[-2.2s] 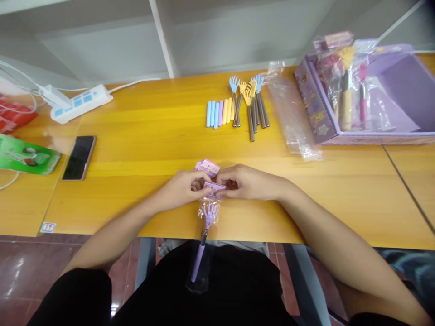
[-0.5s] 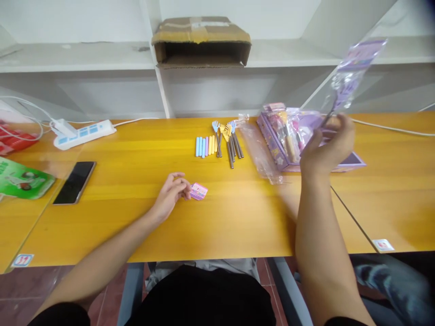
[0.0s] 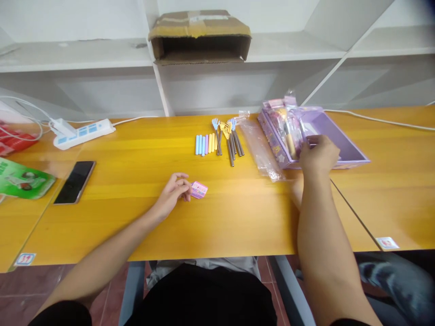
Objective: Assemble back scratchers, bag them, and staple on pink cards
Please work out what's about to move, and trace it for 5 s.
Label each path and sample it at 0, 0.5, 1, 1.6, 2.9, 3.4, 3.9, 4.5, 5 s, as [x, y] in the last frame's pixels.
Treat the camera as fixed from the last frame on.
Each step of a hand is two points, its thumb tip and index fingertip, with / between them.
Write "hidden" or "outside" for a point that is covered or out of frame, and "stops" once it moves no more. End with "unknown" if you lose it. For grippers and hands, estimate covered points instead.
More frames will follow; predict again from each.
purple handle grip: [207, 145] [207, 145] [207, 145] [207, 145] [195, 131] [187, 176] [193, 186] [192, 187] [189, 186]
purple claw with telescopic metal shaft: hidden hidden hidden hidden [236, 140] [251, 157] [242, 173] stops
left hand: [189, 186]/[187, 179] [191, 188]/[190, 183] [190, 191]/[187, 192] [194, 149]/[192, 146] [195, 136]/[194, 129] [188, 185]/[183, 187] [190, 191]/[188, 195] [190, 189]/[190, 193] [186, 191]/[191, 186]
right hand: [304, 144]/[304, 140] [308, 144]/[304, 140] [258, 152]/[252, 152] [225, 138]/[225, 142] [234, 143]/[241, 147] [243, 152]/[240, 156] [246, 164]/[238, 172] [244, 165]/[238, 174] [239, 169]/[232, 176]

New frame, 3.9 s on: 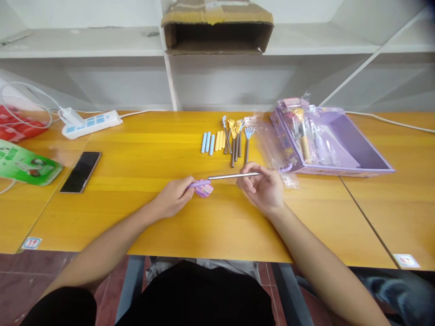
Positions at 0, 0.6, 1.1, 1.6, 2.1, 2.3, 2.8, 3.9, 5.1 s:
purple handle grip: [198, 184] [196, 185] [194, 184] [195, 187] [194, 187] [194, 187] [195, 188] [195, 190] [197, 194]
purple claw with telescopic metal shaft: [250, 174] [251, 175] [248, 176] [251, 179] [251, 181] [251, 181] [252, 182] [250, 185] [247, 192]
left hand: [194, 188]/[192, 193] [194, 186]/[194, 191] [190, 188]/[195, 183] [190, 193]/[196, 186] [190, 193]/[196, 187] [191, 193]/[195, 187] [190, 194]/[195, 188] [191, 195]/[197, 189] [194, 200]/[199, 189]
right hand: [256, 164]/[246, 173] [253, 166]/[246, 174] [247, 169]/[240, 176] [251, 171]/[241, 178] [252, 172]/[241, 180] [251, 173]/[241, 180] [252, 173]/[241, 181] [248, 176]/[239, 183] [241, 184]/[228, 185]

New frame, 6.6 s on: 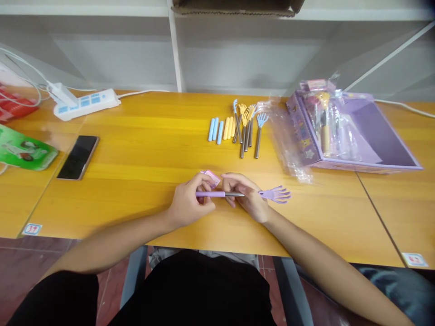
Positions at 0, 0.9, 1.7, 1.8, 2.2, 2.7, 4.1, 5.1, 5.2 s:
purple handle grip: [210, 194] [203, 178] [205, 179] [206, 178] [199, 171] [195, 170] [201, 194] [139, 206] [138, 206]
purple claw with telescopic metal shaft: [254, 194] [245, 168] [243, 169] [244, 168] [240, 166] [235, 171] [240, 195] [263, 213] [256, 212]
left hand: [208, 202]/[214, 187] [208, 179]/[205, 178] [207, 180]/[206, 180] [207, 178]/[206, 179] [201, 174]/[201, 172] [195, 171]/[199, 169] [210, 210]/[219, 192] [129, 207]/[159, 202] [134, 206]/[159, 200]
right hand: [239, 185]/[223, 177] [260, 160]/[241, 161] [267, 156]/[250, 150] [266, 159]/[257, 144] [254, 165]/[248, 152] [247, 174]/[240, 169] [245, 197]/[242, 193] [354, 216]/[347, 212] [341, 215]/[338, 211]

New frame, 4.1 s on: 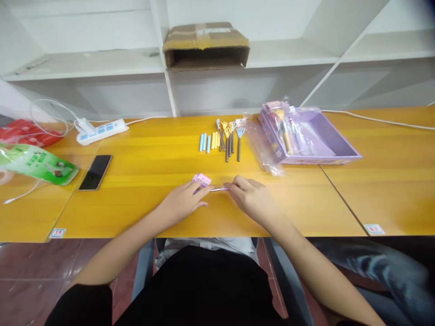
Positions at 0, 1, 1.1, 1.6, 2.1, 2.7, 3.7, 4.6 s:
purple handle grip: [197, 191] [149, 204] [148, 205] [146, 207] [181, 213] [194, 213] [176, 206] [136, 205]
purple claw with telescopic metal shaft: [226, 189] [247, 203] [242, 203] [236, 207] [221, 209] [220, 211] [215, 210] [233, 208]
left hand: [205, 203]/[211, 189] [141, 205]/[165, 201] [145, 205]/[164, 200] [155, 209]/[155, 206] [188, 214]/[189, 210] [202, 219]/[207, 207] [198, 207]/[197, 207] [153, 205]/[152, 205]
right hand: [230, 189]/[228, 188] [321, 201]/[316, 199] [313, 201]/[309, 199] [302, 207]/[296, 202] [239, 208]/[232, 203] [224, 208]/[218, 206] [223, 209]/[220, 208] [303, 209]/[296, 205]

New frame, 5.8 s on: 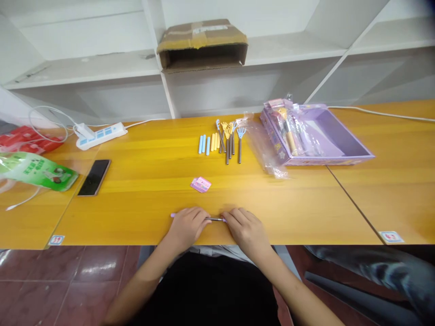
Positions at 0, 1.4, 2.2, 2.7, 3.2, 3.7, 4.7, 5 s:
purple handle grip: [187, 216] [147, 213] [133, 208] [132, 211] [178, 201] [192, 175] [193, 180] [194, 180]
purple claw with telescopic metal shaft: [222, 220] [224, 215] [234, 213] [234, 212] [220, 198] [215, 162] [206, 156] [210, 158]
clear plastic bag: hidden hidden hidden hidden hidden [258, 134] [209, 151] [169, 168]
left hand: [209, 219]/[208, 219] [166, 213]/[167, 213] [146, 209]/[144, 208] [147, 211]/[148, 210] [192, 202]/[192, 203] [198, 175]/[198, 173] [203, 186]/[203, 177] [203, 183]/[204, 181]
right hand: [226, 217]/[221, 215] [279, 216]/[267, 209] [318, 216]/[314, 210] [325, 218]/[313, 210] [243, 198]/[238, 196] [238, 153]/[244, 144] [218, 175]/[213, 171] [212, 183]/[204, 181]

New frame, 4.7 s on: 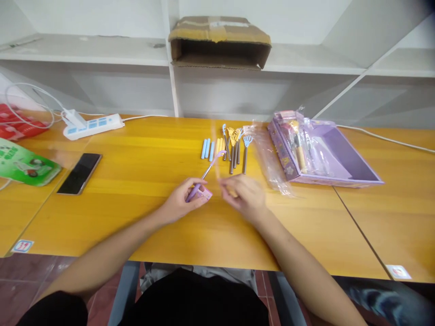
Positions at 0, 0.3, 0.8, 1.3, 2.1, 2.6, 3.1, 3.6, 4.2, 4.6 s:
purple handle grip: [194, 190] [196, 191] [214, 185] [244, 197] [238, 197] [231, 211] [244, 192] [245, 194] [237, 194] [228, 196]
purple claw with telescopic metal shaft: [213, 164] [217, 167] [238, 166] [235, 165] [232, 179] [221, 172] [225, 176] [221, 183] [213, 186] [205, 189]
clear plastic bag: [216, 158] [170, 174] [182, 175] [164, 165] [189, 180] [158, 177] [143, 172] [144, 171] [152, 170] [168, 164]
left hand: [207, 199]/[206, 187] [207, 196]/[207, 192] [206, 197]/[202, 198] [175, 163]/[174, 168] [192, 179]/[191, 176] [196, 183]/[193, 178] [186, 171]/[183, 176] [188, 173]/[183, 178] [190, 175]/[188, 178] [201, 188]/[200, 187]
right hand: [224, 187]/[219, 182] [217, 197]/[208, 194] [225, 177]/[222, 178] [240, 176]/[229, 179] [220, 193]/[221, 195] [215, 187]/[221, 194] [233, 185]/[228, 190] [229, 189]/[224, 190] [225, 190]/[227, 200] [216, 195]/[212, 182]

